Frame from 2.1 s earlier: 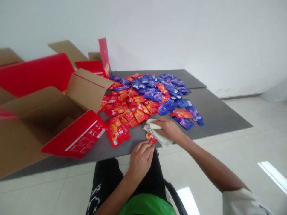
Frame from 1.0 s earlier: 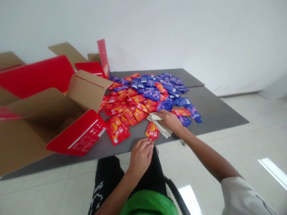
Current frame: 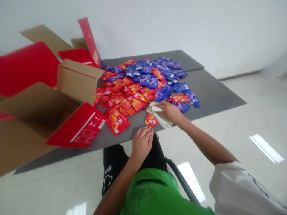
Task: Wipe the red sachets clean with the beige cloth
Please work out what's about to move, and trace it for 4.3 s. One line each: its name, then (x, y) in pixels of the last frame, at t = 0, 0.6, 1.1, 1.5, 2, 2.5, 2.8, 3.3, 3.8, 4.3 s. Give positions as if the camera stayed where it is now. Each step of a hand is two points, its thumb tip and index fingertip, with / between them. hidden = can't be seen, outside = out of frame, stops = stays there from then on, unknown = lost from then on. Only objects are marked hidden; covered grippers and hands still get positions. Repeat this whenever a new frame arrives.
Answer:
beige cloth: (158, 115) (155, 114) (154, 118) (155, 125) (155, 121) (154, 123) (156, 112) (157, 114) (157, 115) (156, 119)
red sachet: (152, 119) (150, 120) (149, 122) (152, 110) (150, 124) (151, 111) (151, 119) (151, 119) (151, 120) (150, 123)
right hand: (157, 112)/(153, 107) (153, 111)/(149, 107) (153, 116)/(148, 112) (154, 120)/(147, 115) (153, 116)/(148, 112) (153, 117)/(148, 113) (154, 108)/(150, 104) (155, 110)/(151, 106) (154, 112)/(150, 108) (154, 116)/(150, 112)

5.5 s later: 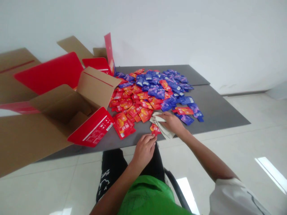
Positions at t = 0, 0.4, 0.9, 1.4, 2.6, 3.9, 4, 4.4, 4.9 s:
beige cloth: (161, 124) (157, 134) (165, 122) (165, 121) (180, 132) (169, 122) (164, 127) (167, 122) (165, 122)
red sachet: (156, 128) (159, 120) (156, 126) (157, 125) (161, 127) (159, 127) stops
left hand: (154, 142)/(159, 137) (154, 142)/(159, 139) (154, 141)/(159, 137) (154, 142)/(159, 137) (158, 133)/(159, 123) (156, 143)/(161, 139) stops
right hand: (160, 121)/(156, 116) (158, 131)/(152, 126) (163, 117)/(160, 112) (163, 117)/(161, 113) (180, 126)/(179, 124) (168, 120)/(163, 114) (165, 125)/(160, 119) (166, 118)/(161, 113) (164, 119)/(160, 114)

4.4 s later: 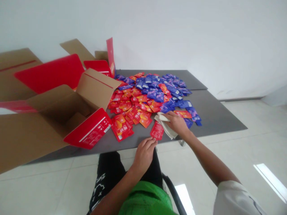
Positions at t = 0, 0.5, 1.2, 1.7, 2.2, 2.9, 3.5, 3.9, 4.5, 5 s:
beige cloth: (166, 125) (164, 126) (156, 139) (157, 137) (159, 134) (156, 138) (156, 136) (167, 124) (179, 124) (180, 125)
red sachet: (157, 130) (157, 131) (159, 125) (159, 123) (158, 123) (159, 124) (160, 123) (158, 129) (160, 125) (150, 128)
left hand: (154, 146)/(159, 142) (154, 146)/(159, 142) (154, 146)/(158, 143) (154, 146)/(159, 143) (154, 146)/(159, 142) (154, 146)/(159, 143) (154, 146)/(159, 143) (156, 146)/(159, 142) (159, 131)/(158, 129) (144, 129)/(144, 127)
right hand: (164, 121)/(160, 116) (163, 122)/(159, 117) (159, 134)/(152, 129) (159, 133)/(154, 127) (161, 131)/(155, 125) (158, 135)/(152, 130) (159, 134)/(154, 128) (166, 119)/(163, 116) (180, 118)/(179, 117) (180, 118)/(179, 119)

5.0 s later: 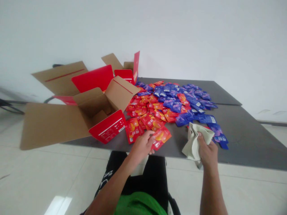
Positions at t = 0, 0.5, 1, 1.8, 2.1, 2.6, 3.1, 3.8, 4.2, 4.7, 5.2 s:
red sachet: (161, 137) (135, 131) (134, 130) (134, 128) (135, 130) (125, 134) (121, 139) (117, 138) (117, 138) (119, 138) (123, 136)
left hand: (155, 137)/(155, 135) (135, 133)/(129, 127) (133, 134)/(134, 132) (136, 142)/(134, 134) (154, 142)/(154, 136) (157, 118)/(161, 113) (160, 118)/(162, 115) (159, 154)/(155, 146) (153, 191)/(150, 172) (116, 151)/(115, 148) (115, 151)/(121, 146)

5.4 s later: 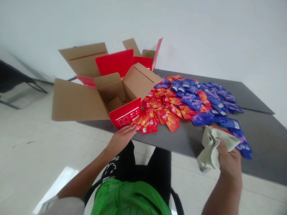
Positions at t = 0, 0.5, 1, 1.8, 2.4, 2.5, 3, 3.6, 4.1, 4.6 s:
beige cloth: (216, 148) (216, 146) (216, 147) (216, 147) (216, 147) (216, 147) (216, 148) (214, 153) stops
red sachet: (139, 122) (141, 121) (139, 123) (139, 124) (146, 115) stops
left hand: (134, 135)/(139, 131) (137, 134)/(137, 130) (133, 137)/(127, 132) (132, 136)/(134, 133) (146, 128)/(149, 122) (145, 129)/(149, 122) (142, 131)/(146, 127) (192, 121)/(192, 115) (189, 120)/(187, 115) (173, 114)/(173, 110)

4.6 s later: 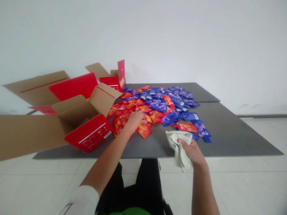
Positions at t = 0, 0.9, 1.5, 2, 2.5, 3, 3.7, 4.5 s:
beige cloth: (180, 148) (180, 147) (183, 146) (183, 143) (154, 149) (158, 148) (162, 142) (158, 149)
red sachet: hidden hidden (158, 144) (158, 142) (159, 136) (159, 134) (157, 147) (160, 135)
left hand: (145, 121)/(144, 117) (142, 111)/(143, 112) (153, 140)/(152, 141) (155, 155)/(157, 147) (156, 162)/(161, 158) stops
right hand: (178, 140)/(175, 138) (178, 140)/(176, 138) (183, 138)/(181, 137) (184, 135)/(181, 135) (155, 146)/(150, 140) (160, 144)/(153, 137) (162, 141)/(157, 134) (159, 144)/(153, 137)

